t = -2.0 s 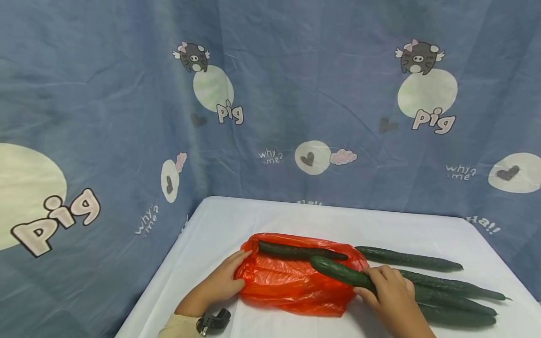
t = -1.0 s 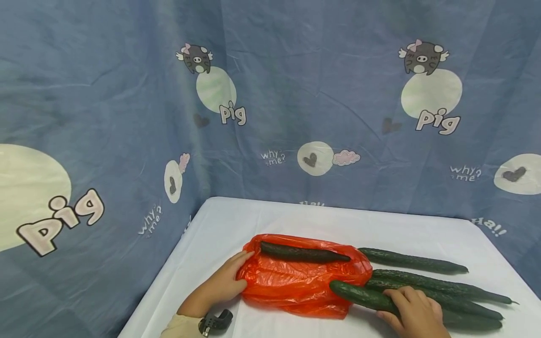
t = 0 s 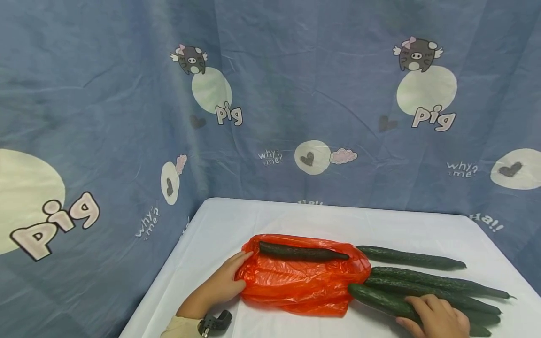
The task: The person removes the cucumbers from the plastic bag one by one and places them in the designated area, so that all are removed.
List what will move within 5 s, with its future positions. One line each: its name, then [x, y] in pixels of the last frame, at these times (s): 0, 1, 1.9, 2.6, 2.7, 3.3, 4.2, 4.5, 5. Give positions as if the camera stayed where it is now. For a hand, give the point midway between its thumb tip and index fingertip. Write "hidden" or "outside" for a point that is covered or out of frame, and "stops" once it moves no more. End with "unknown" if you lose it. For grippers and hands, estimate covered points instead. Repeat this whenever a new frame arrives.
dark green cucumber: [414, 311] [427, 319] [427, 319] [425, 325] [425, 324] [424, 324] [419, 319] stops
right hand: [390, 309] [405, 319] [405, 322] [405, 324] [404, 324] [406, 315] [406, 308] [406, 306] [395, 301]

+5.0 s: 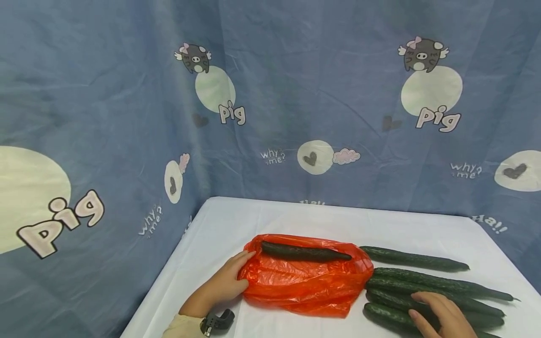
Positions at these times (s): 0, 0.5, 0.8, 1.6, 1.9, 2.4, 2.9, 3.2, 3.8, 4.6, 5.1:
right hand: [397, 302] [379, 290] [367, 284] [338, 262] [328, 256] [309, 251] [298, 251] [288, 249] [281, 247] [282, 253] [282, 257]

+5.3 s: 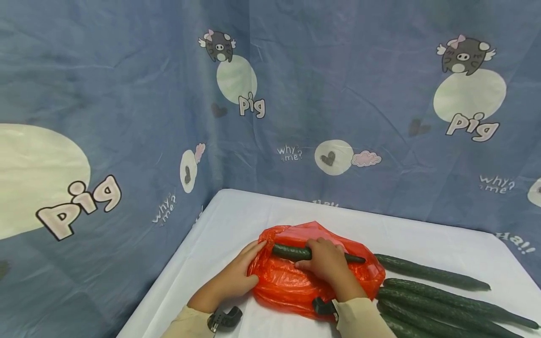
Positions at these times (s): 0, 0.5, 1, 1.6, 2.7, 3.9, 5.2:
dark green cucumber: [316, 255] [317, 257] [316, 257] [314, 255] [307, 253] [341, 270] [400, 330]
right hand: [291, 257] [293, 260] [292, 261] [292, 258] [289, 254] [318, 269] [370, 325]

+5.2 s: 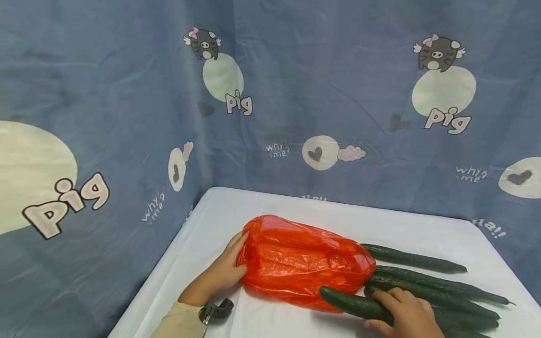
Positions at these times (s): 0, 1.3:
dark green cucumber: [385, 313] [428, 337]
right hand: [357, 310] [402, 336]

